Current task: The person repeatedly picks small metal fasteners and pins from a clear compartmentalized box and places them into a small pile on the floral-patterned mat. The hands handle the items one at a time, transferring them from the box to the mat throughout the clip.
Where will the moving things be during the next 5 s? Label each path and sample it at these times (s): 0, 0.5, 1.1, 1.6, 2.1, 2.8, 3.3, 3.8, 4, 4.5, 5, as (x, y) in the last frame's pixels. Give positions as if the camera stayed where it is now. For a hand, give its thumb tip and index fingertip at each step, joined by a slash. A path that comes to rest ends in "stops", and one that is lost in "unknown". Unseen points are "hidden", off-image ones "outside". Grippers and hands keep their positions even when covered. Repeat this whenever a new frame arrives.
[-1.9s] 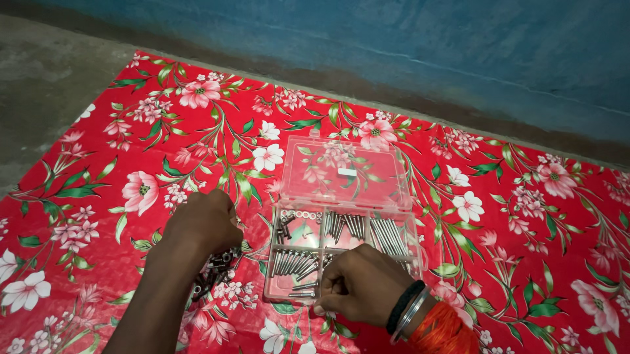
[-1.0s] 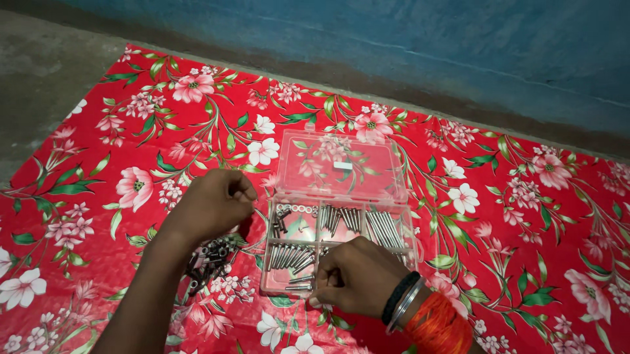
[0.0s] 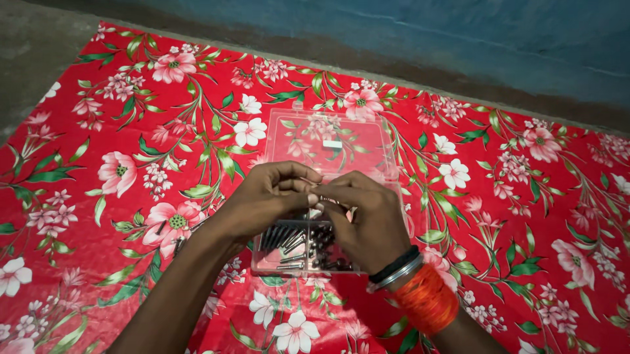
left hand: (313, 200)/(317, 183) (315, 199)/(319, 188) (319, 187)/(325, 182) (322, 201)/(326, 187) (320, 193)/(324, 194) (319, 191)/(327, 204) (290, 180)/(285, 182) (290, 204)/(289, 193) (294, 207)/(290, 194) (272, 202)/(280, 192) (280, 212)/(293, 198)
right hand: (327, 203)/(316, 192) (320, 205)/(320, 188) (327, 190)/(324, 188) (333, 187)/(331, 204) (325, 200)/(328, 187) (327, 196)/(328, 191) (346, 225)/(351, 223) (351, 228)/(358, 220) stops

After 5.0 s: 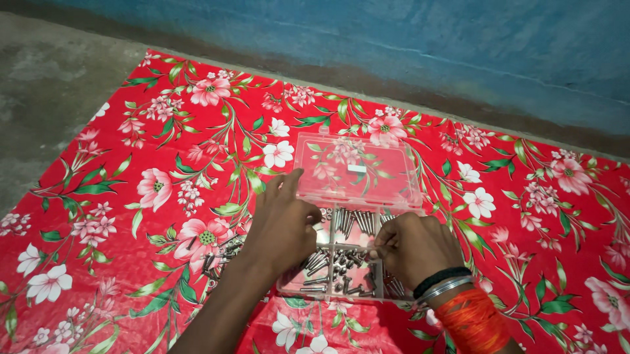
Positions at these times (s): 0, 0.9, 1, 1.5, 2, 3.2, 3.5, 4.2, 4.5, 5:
left hand: (306, 231)/(319, 218) (308, 228)/(311, 220) (311, 231)/(312, 221) (294, 197)/(294, 192) (241, 204)/(234, 203) (231, 224)/(233, 212) (241, 226)/(238, 211) (251, 212)/(251, 209) (251, 217)/(252, 213) (258, 225)/(255, 213)
right hand: (372, 254)/(383, 246) (374, 252)/(382, 245) (374, 252)/(384, 245) (377, 250)/(383, 243) (381, 246)/(383, 245) (398, 249)/(382, 243) stops

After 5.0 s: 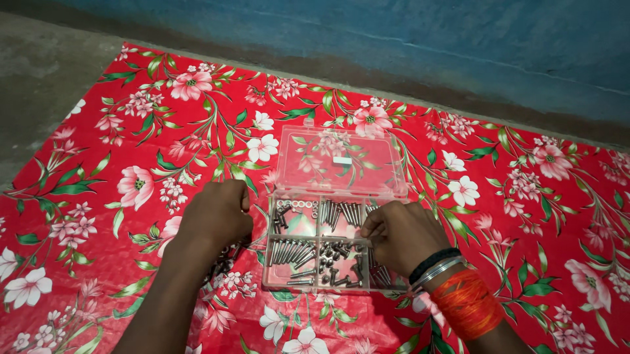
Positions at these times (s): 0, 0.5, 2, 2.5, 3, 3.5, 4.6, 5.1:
left hand: (242, 221)/(239, 209) (253, 209)/(246, 198) (323, 210)/(323, 209) (327, 212)/(326, 214) (328, 209)/(328, 211) (263, 175)/(268, 170) (296, 184)/(295, 183) (326, 215)/(328, 208)
right hand: (380, 240)/(368, 235) (378, 239)/(368, 234) (322, 236)/(329, 221) (330, 225)/(340, 218) (335, 225)/(339, 221) (344, 215)/(339, 205) (345, 219)/(340, 208) (341, 210)/(341, 207)

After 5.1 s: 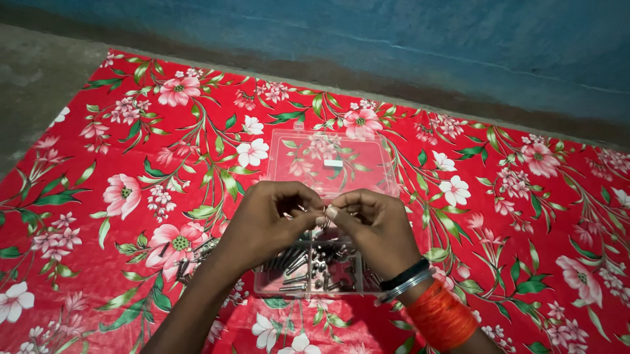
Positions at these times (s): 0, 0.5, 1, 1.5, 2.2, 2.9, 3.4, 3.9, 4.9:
left hand: (318, 218)/(320, 211) (321, 213)/(321, 208) (318, 209)/(319, 212) (319, 200)/(310, 213) (320, 209)/(319, 208) (267, 186)/(258, 198) (198, 205)/(193, 209) (240, 219)/(233, 205) (282, 204)/(280, 200)
right hand: (333, 213)/(333, 210) (337, 211)/(333, 211) (330, 219)/(324, 206) (327, 217)/(326, 203) (336, 210)/(330, 211) (335, 233)/(342, 231) (352, 244)/(341, 238) (349, 240)/(340, 237) (338, 230)/(337, 222)

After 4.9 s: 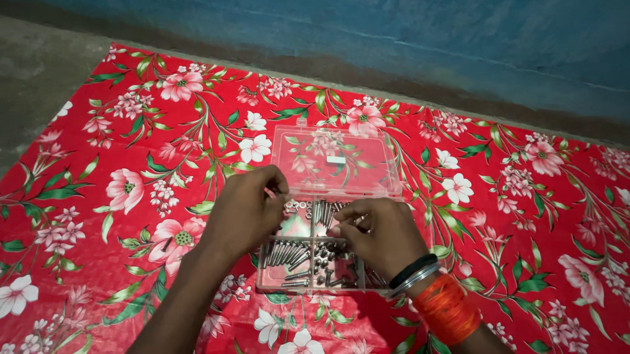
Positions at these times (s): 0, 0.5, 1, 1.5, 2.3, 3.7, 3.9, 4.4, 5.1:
small metal washer: hidden hidden hidden hidden hidden hidden (314, 206) (325, 219) (324, 214)
left hand: (283, 199)/(282, 195) (319, 208)/(316, 202) (324, 210)/(324, 208) (317, 204)/(313, 206) (209, 217)/(186, 219) (280, 197)/(272, 191) (315, 213)/(309, 198) (322, 223)/(318, 196) (319, 214)/(318, 196)
right hand: (340, 226)/(339, 218) (335, 223)/(330, 206) (334, 209)/(334, 212) (330, 218)/(334, 210) (356, 236)/(348, 232) (348, 237)/(345, 235) (334, 227)/(340, 203) (323, 238)/(320, 213) (333, 218)/(331, 209)

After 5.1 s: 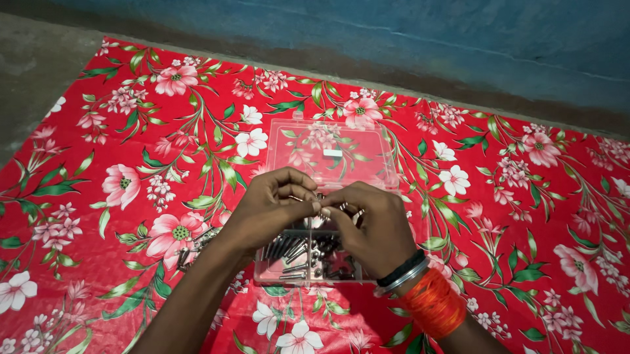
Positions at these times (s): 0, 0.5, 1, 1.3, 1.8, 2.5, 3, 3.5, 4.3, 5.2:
left hand: (316, 207)/(315, 188) (315, 209)/(317, 188) (316, 208)/(320, 189) (311, 200)/(310, 175) (317, 203)/(313, 179) (314, 204)/(318, 196) (293, 200)/(291, 194) (216, 212)/(192, 211) (221, 211)/(213, 205) (209, 223)/(205, 211)
right hand: (330, 211)/(327, 201) (322, 215)/(319, 190) (320, 220)/(320, 195) (327, 208)/(325, 196) (320, 219)/(317, 194) (332, 203)/(335, 202) (335, 207)/(346, 221) (357, 230)/(348, 229) (358, 232)/(348, 228) (361, 236)/(348, 227)

